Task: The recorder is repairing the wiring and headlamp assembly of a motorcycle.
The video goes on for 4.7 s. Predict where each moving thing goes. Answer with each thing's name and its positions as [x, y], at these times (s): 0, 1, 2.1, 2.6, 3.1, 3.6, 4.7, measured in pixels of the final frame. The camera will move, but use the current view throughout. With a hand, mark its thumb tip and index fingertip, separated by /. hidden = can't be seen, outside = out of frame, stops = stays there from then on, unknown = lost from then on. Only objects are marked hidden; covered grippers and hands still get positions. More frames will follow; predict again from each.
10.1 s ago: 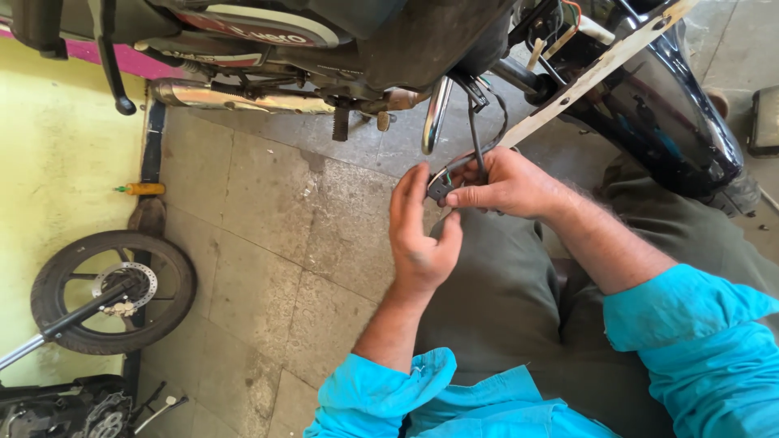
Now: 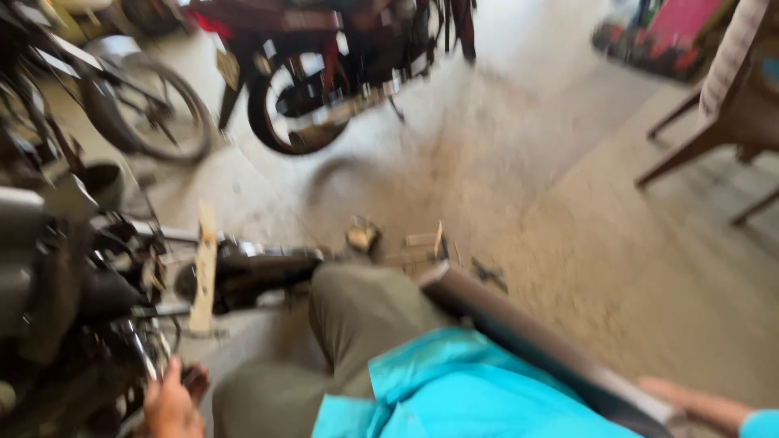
left hand: [176, 362]/[179, 364] [258, 383]/[248, 383] unknown

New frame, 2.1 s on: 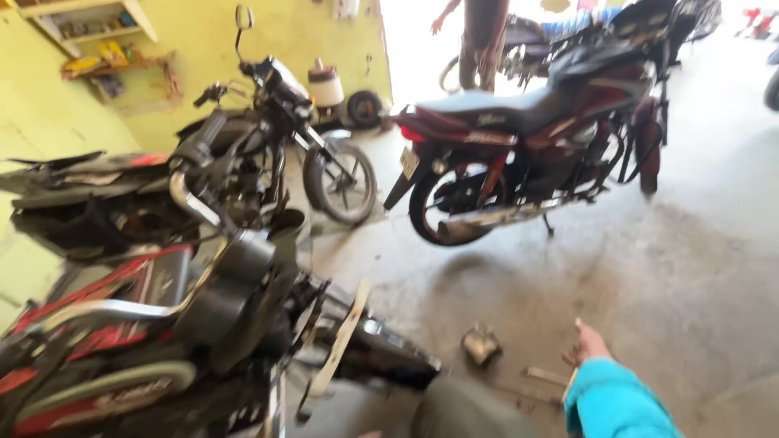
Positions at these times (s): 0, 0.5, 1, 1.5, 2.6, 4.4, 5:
right hand: [576, 315]/[580, 323] [605, 291]/[599, 299] [576, 294]/[579, 309] [541, 323]/[547, 331] [555, 261]/[531, 276] [520, 328]/[517, 329] [516, 350]/[512, 342]

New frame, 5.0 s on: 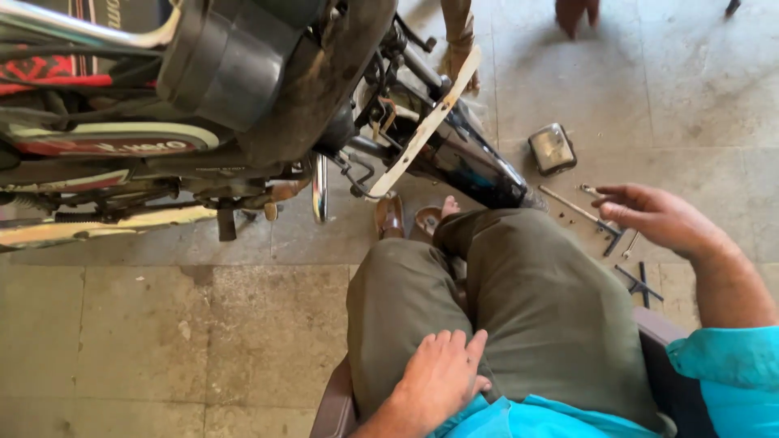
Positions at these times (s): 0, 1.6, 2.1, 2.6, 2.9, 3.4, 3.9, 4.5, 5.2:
right hand: [606, 208]/[597, 193] [642, 162]/[637, 187] [650, 161]/[642, 173] [630, 165]/[629, 175] [611, 186]/[637, 165] [544, 233]/[544, 194] [565, 212]/[569, 178] [564, 213]/[571, 181] [563, 214]/[566, 188]

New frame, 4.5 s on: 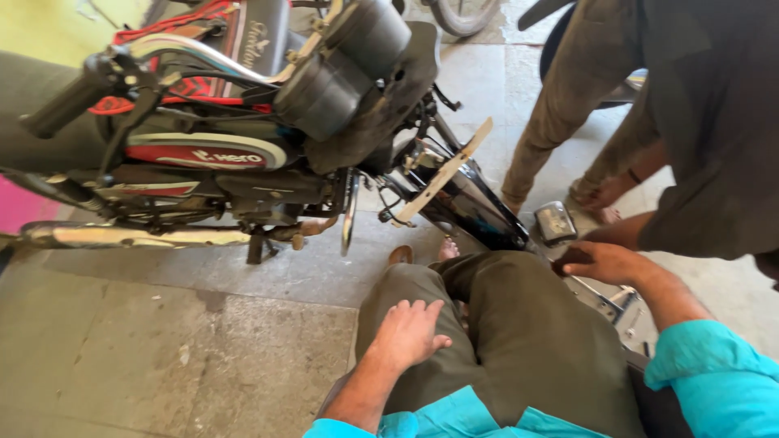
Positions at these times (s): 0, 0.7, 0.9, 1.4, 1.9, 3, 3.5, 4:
left hand: [449, 344]/[438, 302] [449, 343]/[438, 299] [450, 344]/[438, 301] [453, 345]/[440, 305] [457, 352]/[443, 314] [457, 352]/[446, 308] [451, 339]/[439, 304] [402, 223]/[386, 214]

